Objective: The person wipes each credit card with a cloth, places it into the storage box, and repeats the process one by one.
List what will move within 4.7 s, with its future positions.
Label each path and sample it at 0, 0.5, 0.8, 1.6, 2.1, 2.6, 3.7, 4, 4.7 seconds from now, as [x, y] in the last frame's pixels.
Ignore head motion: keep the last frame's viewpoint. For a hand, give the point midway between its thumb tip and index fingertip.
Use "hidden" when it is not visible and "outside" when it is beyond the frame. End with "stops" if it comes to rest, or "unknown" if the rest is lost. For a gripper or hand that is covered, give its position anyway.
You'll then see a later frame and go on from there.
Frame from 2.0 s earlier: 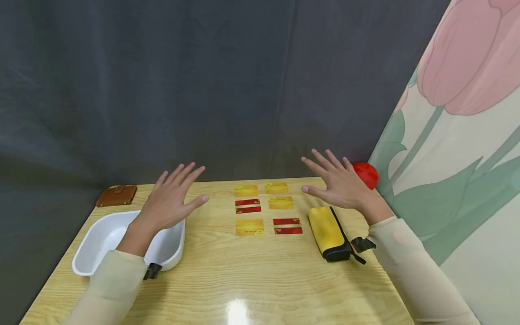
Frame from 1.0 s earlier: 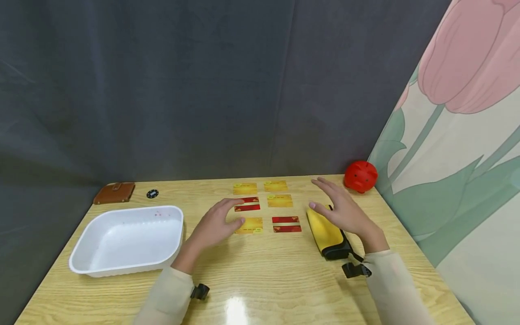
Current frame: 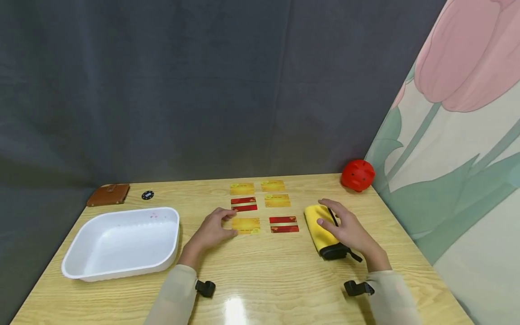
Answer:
yellow cloth with black trim: [324, 230] [324, 230] [323, 230] [322, 230] [320, 222] [301, 210] [265, 226] [272, 222] [289, 212]
yellow credit card: [245, 226] [245, 226] [246, 225] [244, 218] [248, 214] [247, 208] [249, 208] [253, 208] [255, 207]
left hand: [244, 223] [244, 226] [244, 227] [241, 217] [245, 213] [244, 211] [253, 208] [255, 208] [249, 207]
right hand: [325, 212] [322, 218] [321, 219] [321, 220] [321, 212] [302, 200] [264, 219] [271, 213] [289, 203]

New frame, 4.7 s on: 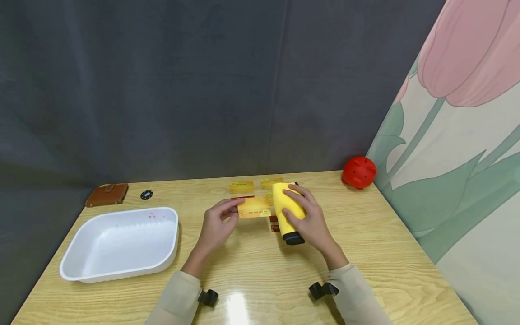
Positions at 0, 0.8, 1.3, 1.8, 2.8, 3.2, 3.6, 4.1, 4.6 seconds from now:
yellow cloth with black trim: [288, 212] [291, 212] [291, 212] [290, 213] [270, 224] [273, 222] [290, 213] [303, 207] [306, 206]
yellow credit card: [253, 207] [249, 203] [244, 199] [244, 197] [249, 208] [252, 207] [257, 206] [198, 200] [156, 215]
left hand: [248, 207] [244, 204] [239, 200] [239, 200] [257, 209] [258, 209] [254, 208] [192, 203] [148, 217]
right hand: [289, 202] [291, 202] [292, 202] [291, 202] [269, 215] [273, 212] [290, 203] [302, 196] [307, 195]

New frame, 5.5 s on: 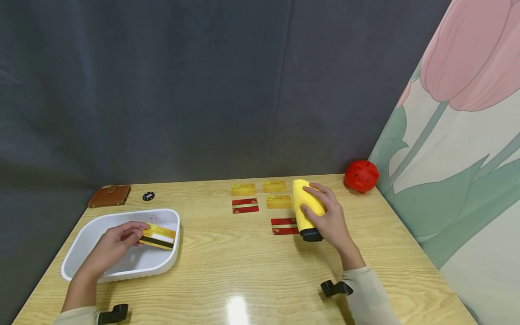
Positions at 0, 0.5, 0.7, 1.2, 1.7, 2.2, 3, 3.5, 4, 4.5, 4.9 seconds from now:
yellow cloth with black trim: [308, 209] [308, 210] [309, 209] [309, 209] [311, 209] [315, 207] [318, 207] [316, 208] [310, 212] stops
left hand: [152, 230] [155, 233] [155, 230] [151, 230] [150, 232] [167, 225] [227, 213] [245, 209] [239, 208] [243, 205] [243, 205]
right hand: [308, 199] [309, 199] [309, 198] [309, 199] [311, 197] [316, 196] [320, 195] [317, 197] [311, 200] [307, 202] [307, 203]

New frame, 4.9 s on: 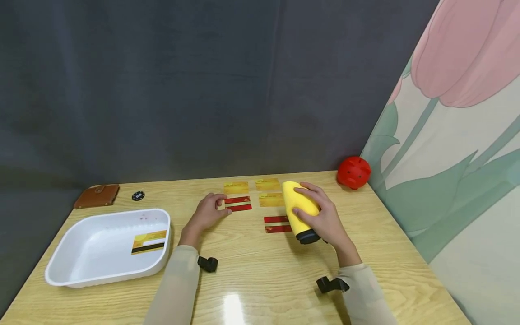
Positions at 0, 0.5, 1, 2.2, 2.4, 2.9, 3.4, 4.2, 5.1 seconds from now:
yellow cloth with black trim: [301, 211] [302, 211] [300, 211] [276, 221] [270, 226] [273, 223] [287, 216] [291, 213] [280, 208]
red credit card: [238, 204] [234, 203] [235, 203] [252, 207] [248, 209] [250, 209] [254, 207] [251, 204] [239, 199]
left hand: [236, 204] [234, 205] [233, 200] [252, 209] [254, 210] [255, 210] [250, 210] [245, 209] [233, 197]
right hand: [300, 200] [302, 200] [299, 201] [275, 211] [268, 216] [270, 213] [286, 205] [290, 202] [279, 197]

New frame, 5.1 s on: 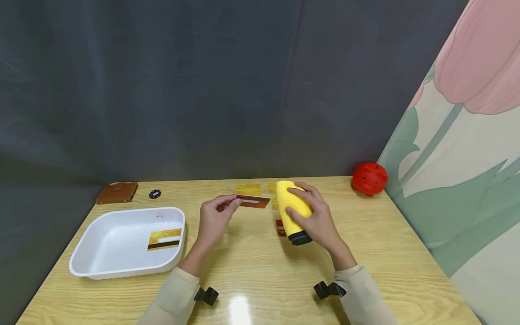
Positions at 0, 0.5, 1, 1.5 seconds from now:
yellow cloth with black trim: [293, 212] [293, 213] [286, 219] [274, 227]
left hand: [246, 199] [244, 196] [254, 204] [260, 206]
right hand: [293, 201] [292, 202] [285, 207] [273, 216]

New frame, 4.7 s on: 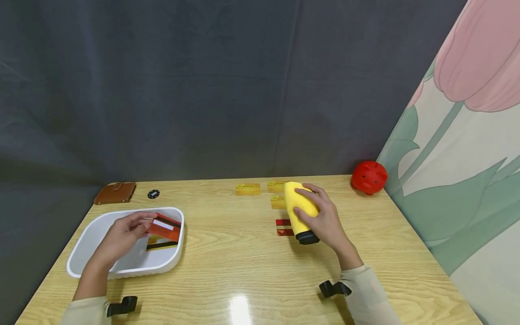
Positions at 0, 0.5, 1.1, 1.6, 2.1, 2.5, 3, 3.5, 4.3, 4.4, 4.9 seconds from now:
yellow cloth with black trim: [301, 212] [301, 212] [304, 211] [306, 210] [310, 209] stops
red credit card: [164, 227] [165, 229] [163, 234] [156, 241] stops
left hand: [159, 220] [157, 223] [155, 228] [170, 221] [236, 198] [256, 185] [245, 185] [247, 187] stops
right hand: [301, 201] [300, 202] [304, 200] [306, 199] [310, 197] stops

